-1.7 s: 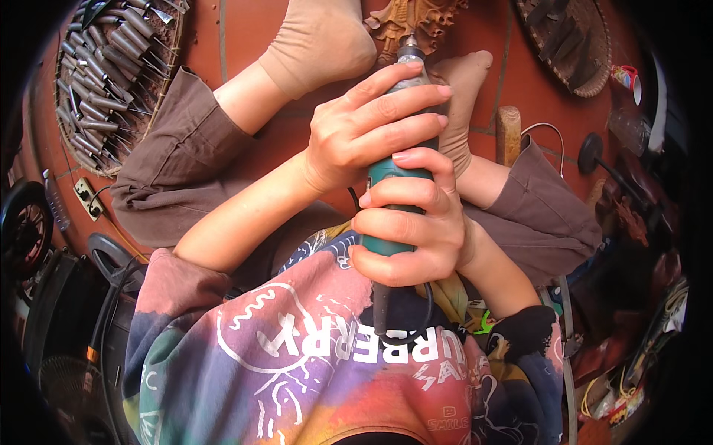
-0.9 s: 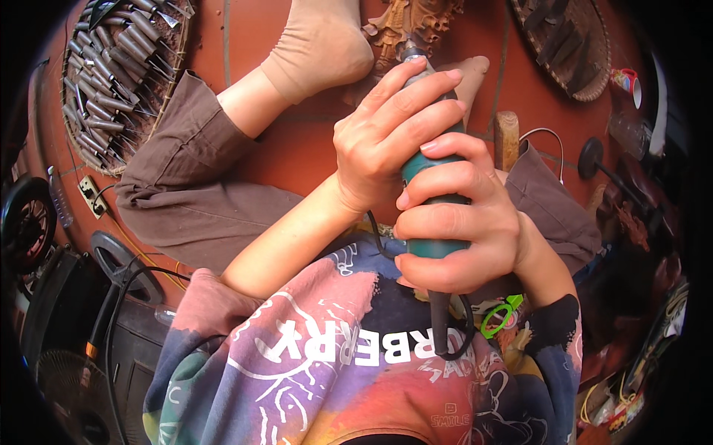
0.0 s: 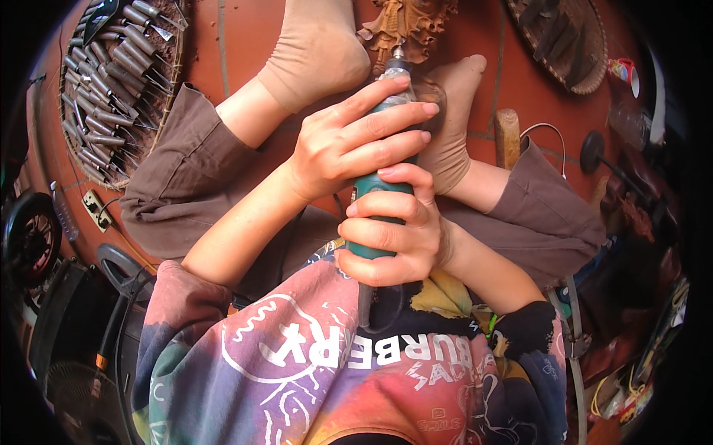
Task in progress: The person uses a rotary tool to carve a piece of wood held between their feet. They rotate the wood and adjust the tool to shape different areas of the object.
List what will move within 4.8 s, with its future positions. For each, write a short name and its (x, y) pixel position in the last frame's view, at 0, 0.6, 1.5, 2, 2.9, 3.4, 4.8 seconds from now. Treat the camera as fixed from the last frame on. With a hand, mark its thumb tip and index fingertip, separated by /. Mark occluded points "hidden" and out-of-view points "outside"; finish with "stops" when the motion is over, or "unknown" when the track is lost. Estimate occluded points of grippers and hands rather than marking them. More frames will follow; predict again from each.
green rotary tool: (385, 165) (390, 166) (376, 149) (367, 133) (350, 128) (298, 183) (359, 158)
left hand: (405, 146)/(420, 130) (412, 156)/(423, 133) (395, 131)/(412, 115) (390, 109)/(410, 98) (374, 119)/(393, 92) (320, 149)/(323, 162) (401, 174)/(395, 111)
right hand: (353, 253)/(356, 261) (356, 253)/(361, 261) (333, 240)/(334, 251) (320, 223)/(317, 233) (297, 231)/(292, 232) (293, 309)/(292, 304) (345, 221)/(399, 144)

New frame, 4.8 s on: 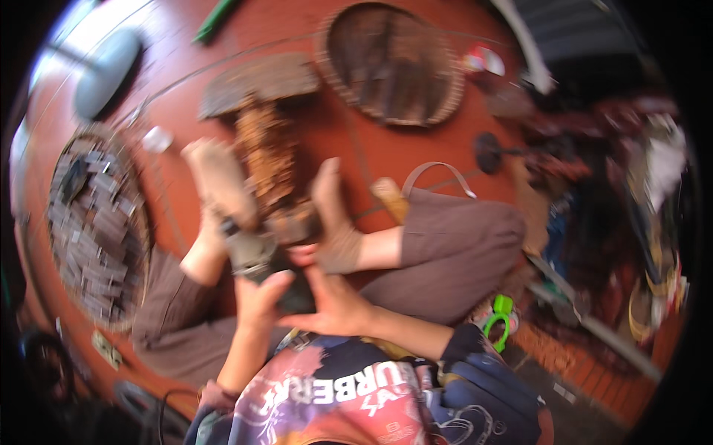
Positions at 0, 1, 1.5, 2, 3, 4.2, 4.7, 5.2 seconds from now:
green rotary tool: (271, 274) (229, 289) (340, 270) (357, 262) (404, 233) (389, 217) (391, 218) (391, 227)
carved wooden statue: (271, 165) (271, 165) (271, 165) (271, 165) (256, 167) (255, 155) stops
left hand: (288, 276)/(284, 234) (220, 273)/(216, 248) (373, 275)/(347, 234) (376, 271)/(350, 233) (251, 134)/(238, 131) (203, 228)/(204, 228) (284, 258)/(279, 223) (292, 248)/(303, 208)
right hand: (284, 316)/(294, 254) (509, 199)/(511, 187) (357, 335)/(329, 292) (349, 307)/(341, 265) (406, 276)/(376, 224) (394, 260)/(366, 222) (403, 265)/(369, 216) (393, 283)/(372, 232)

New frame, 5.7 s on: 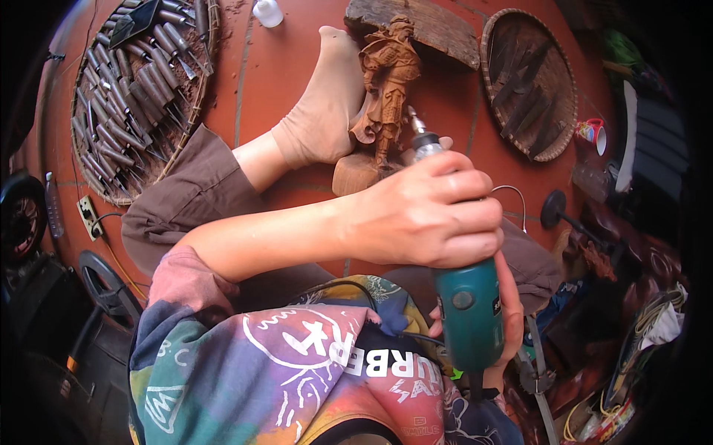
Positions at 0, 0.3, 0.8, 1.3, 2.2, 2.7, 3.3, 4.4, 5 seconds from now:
green rotary tool: (457, 250) (435, 241) (394, 215) (389, 196) (385, 182) (389, 190) (382, 178) (398, 203) (404, 194)
left hand: (463, 245)/(489, 230) (451, 229)/(473, 214) (419, 225)/(429, 222) (414, 204)/(422, 197) (413, 191)/(421, 180) (419, 205)/(423, 195) (411, 189)/(418, 177) (422, 205)/(431, 201) (429, 197)/(438, 192)
right hand: (496, 326)/(489, 253) (409, 380)/(462, 341) (357, 334)/(361, 341) (339, 328)/(352, 327) (342, 312)/(349, 314) (343, 328)/(350, 330) (335, 306)/(342, 307) (351, 326)/(373, 331) (362, 317)/(384, 323)

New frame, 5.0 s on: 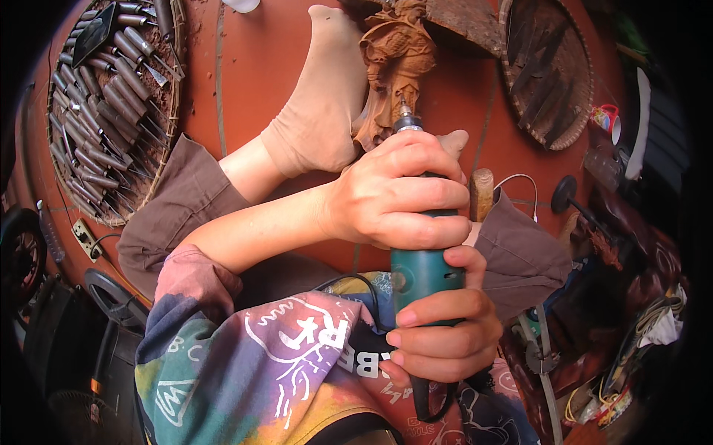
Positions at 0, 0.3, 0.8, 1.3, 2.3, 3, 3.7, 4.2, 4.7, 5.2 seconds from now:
green rotary tool: (423, 225) (426, 221) (426, 236) (429, 220) (384, 323) (285, 193) (310, 157) (305, 149) (313, 142) (320, 221)
left hand: (449, 220)/(462, 223) (451, 219)/(465, 218) (450, 234)/(463, 232) (453, 218)/(467, 213) (421, 208)/(402, 142) (287, 304)/(158, 219) (312, 292)/(186, 214) (310, 278)/(183, 192) (316, 277)/(192, 184) (274, 304)/(205, 215)
right hand: (381, 357)/(403, 364) (383, 358)/(406, 365) (387, 374)/(407, 380) (385, 362)/(408, 363) (344, 310)/(344, 313) (265, 175)/(261, 161) (284, 139)/(285, 123) (276, 139)/(287, 113) (286, 133)/(299, 108) (297, 207)/(303, 189)

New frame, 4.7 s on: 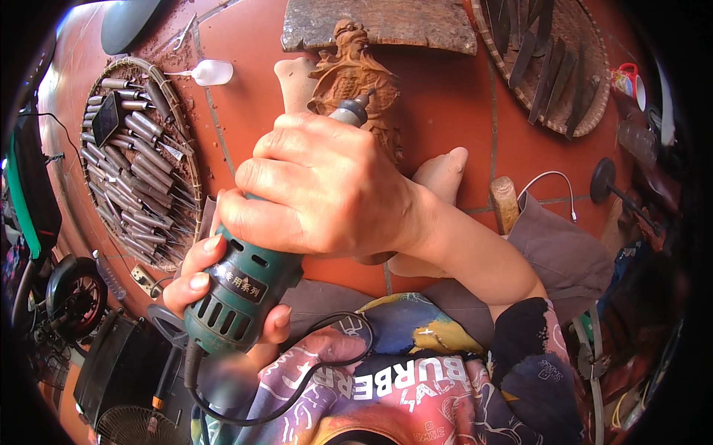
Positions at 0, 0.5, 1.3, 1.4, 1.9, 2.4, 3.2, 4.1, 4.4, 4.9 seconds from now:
green rotary tool: (271, 228) (289, 289) (508, 406) (513, 407) (518, 411) (533, 392) (524, 378) (498, 290) (493, 281) (488, 301)
carved wooden statue: (362, 102) (362, 102) (363, 112) (356, 125) (368, 212) (377, 201) (394, 279) stops
left hand: (290, 331)/(190, 280) (271, 346)/(211, 290) (374, 95)/(371, 83) (370, 105)/(364, 88) (402, 188)/(316, 163) (406, 176)/(319, 159) (526, 377)/(543, 368) (503, 292)/(515, 286) (483, 288)/(509, 279) (485, 296)/(493, 292)
right hand: (251, 223)/(252, 203) (266, 283)/(255, 278) (474, 377)/(526, 405) (480, 381)/(531, 406) (481, 391)/(535, 412) (503, 371)/(547, 399) (546, 373)/(539, 376) (553, 312)/(548, 256) (549, 301)/(539, 247) (548, 339)/(533, 285)

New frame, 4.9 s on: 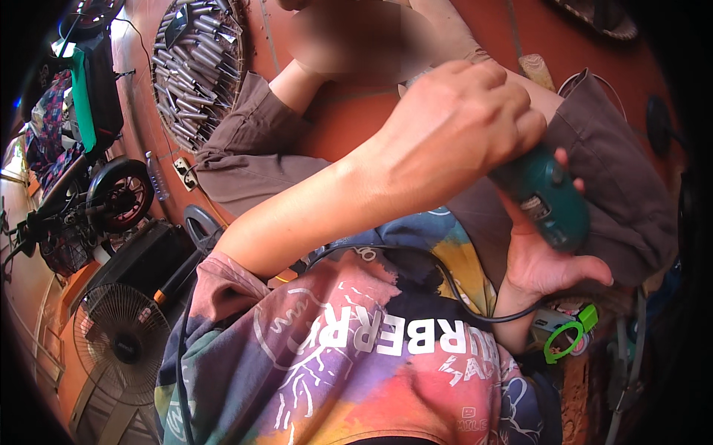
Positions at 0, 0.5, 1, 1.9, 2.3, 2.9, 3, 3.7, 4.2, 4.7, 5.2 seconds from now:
green rotary tool: (513, 161) (490, 144) (487, 137) (485, 136) (486, 133) (489, 130) (491, 128) (500, 130) (503, 122) (503, 120) (512, 120)
left hand: (503, 141)/(512, 130) (481, 130)/(497, 117) (477, 126)/(492, 115) (477, 126)/(493, 113) (478, 124)/(495, 110) (482, 119)/(501, 104) (482, 119)/(501, 102) (482, 117)/(515, 93) (486, 110)/(520, 83) (487, 109)/(513, 84) (493, 108)/(519, 84)
right hand: (603, 268)/(579, 170) (562, 194)/(553, 153) (555, 187)/(546, 148) (556, 184)/(545, 146) (560, 181)/(546, 141) (566, 176)/(552, 134) (566, 175)/(552, 133) (581, 179)/(570, 131) (587, 172)/(575, 124) (583, 165)/(569, 120) (589, 169)/(575, 124)

